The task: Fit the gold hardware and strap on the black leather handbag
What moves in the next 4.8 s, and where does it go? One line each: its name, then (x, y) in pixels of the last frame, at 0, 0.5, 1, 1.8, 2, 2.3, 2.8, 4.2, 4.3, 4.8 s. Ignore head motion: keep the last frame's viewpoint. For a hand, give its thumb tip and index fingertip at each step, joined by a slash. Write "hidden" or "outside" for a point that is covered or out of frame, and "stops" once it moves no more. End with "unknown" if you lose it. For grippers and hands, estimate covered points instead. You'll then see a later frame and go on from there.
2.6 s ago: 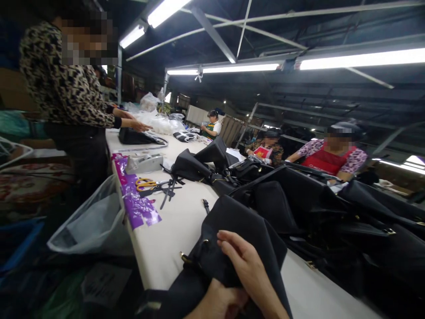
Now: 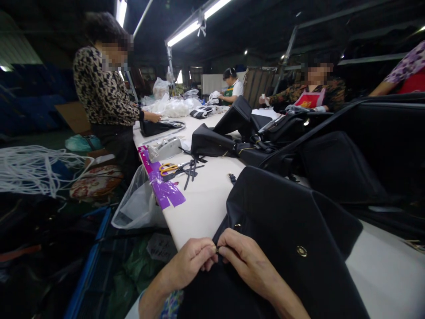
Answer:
black leather handbag with gold clasp: (272, 254) (271, 253) (274, 254) (274, 258) stops
left hand: (215, 247)/(216, 265) (211, 253)/(204, 270) (216, 254)/(213, 272) (215, 255)/(212, 242) (227, 258)/(216, 251) (224, 246)/(219, 265) (216, 243)/(219, 254) (213, 246)/(218, 258) (214, 245)/(218, 256) (207, 239)/(212, 244)
right hand: (220, 248)/(223, 259) (221, 254)/(216, 261) (222, 253)/(217, 260) (224, 243)/(225, 258) (226, 243)/(229, 260) stops

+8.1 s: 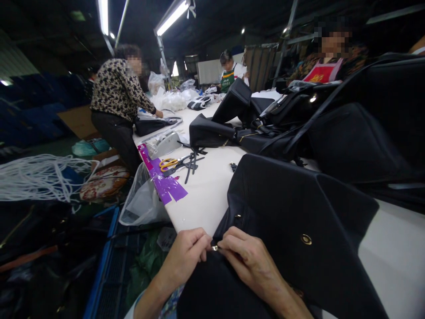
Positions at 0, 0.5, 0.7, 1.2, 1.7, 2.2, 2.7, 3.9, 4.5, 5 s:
black leather handbag with gold clasp: (279, 246) (278, 246) (278, 247) (279, 247) (278, 249) (276, 250) (278, 265) (258, 300) (281, 246) (286, 235)
left hand: (208, 236)/(206, 257) (212, 253)/(213, 259) (212, 254)/(213, 255) (217, 251)/(214, 258) (219, 239)/(216, 257) (223, 242)/(218, 254) (215, 267)/(223, 277) outside (225, 234)/(240, 227) (255, 231)/(259, 236)
right hand: (222, 247)/(221, 260) (222, 249)/(220, 262) (220, 248)/(223, 264) (223, 249)/(219, 260) (225, 237)/(226, 251) (225, 236)/(228, 249) (225, 250)/(212, 223) outside (293, 268)/(276, 246) (294, 262)/(279, 244)

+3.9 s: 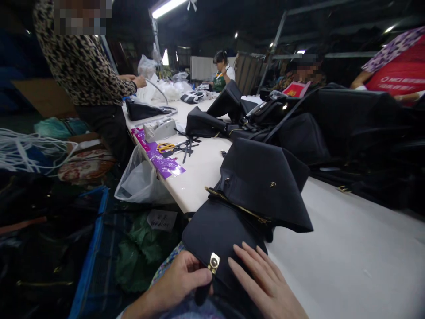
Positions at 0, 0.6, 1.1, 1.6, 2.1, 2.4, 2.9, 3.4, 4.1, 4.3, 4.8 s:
black leather handbag with gold clasp: (242, 222) (258, 190) (261, 187) (259, 186) (259, 185) (255, 188) (255, 188) (263, 188) (258, 189) stops
left hand: (217, 275)/(218, 284) (224, 183)/(234, 179) (243, 184)/(246, 185) (237, 182)/(239, 188) (229, 177)/(232, 184) (187, 167)/(189, 169) (197, 170)/(194, 177) (242, 190)/(243, 186) (242, 196)/(240, 201) (241, 195)/(239, 201) (244, 201)/(240, 203)
right hand: (235, 316)/(229, 263) (264, 201)/(254, 198) (265, 199)/(256, 198) (257, 197)/(257, 183) (252, 190)/(247, 183) (254, 190)/(248, 183) (256, 191)/(247, 185) (257, 192)/(246, 184) (249, 195)/(240, 188) stops

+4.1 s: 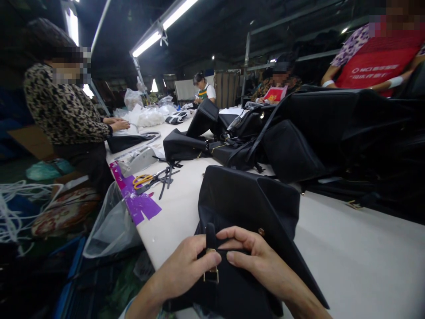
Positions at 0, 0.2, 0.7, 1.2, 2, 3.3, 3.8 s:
left hand: (219, 256)/(217, 264) (217, 256)/(216, 263) (221, 265)/(218, 265) (214, 272)/(210, 269) (204, 257)/(205, 252) unknown
right hand: (225, 258)/(216, 240) (223, 259)/(216, 241) (227, 262)/(217, 240) (228, 264)/(217, 242) (229, 265)/(219, 244) (230, 273)/(217, 254) (227, 267)/(218, 249)

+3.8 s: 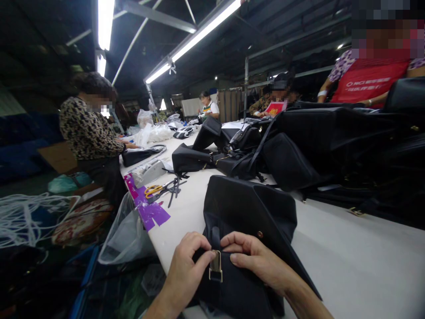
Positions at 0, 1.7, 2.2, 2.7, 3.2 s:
black leather handbag with gold clasp: (242, 244) (233, 253) (237, 218) (232, 191) (217, 228)
right hand: (229, 262)/(222, 248) (300, 270)/(278, 239) (341, 302)/(334, 293) unknown

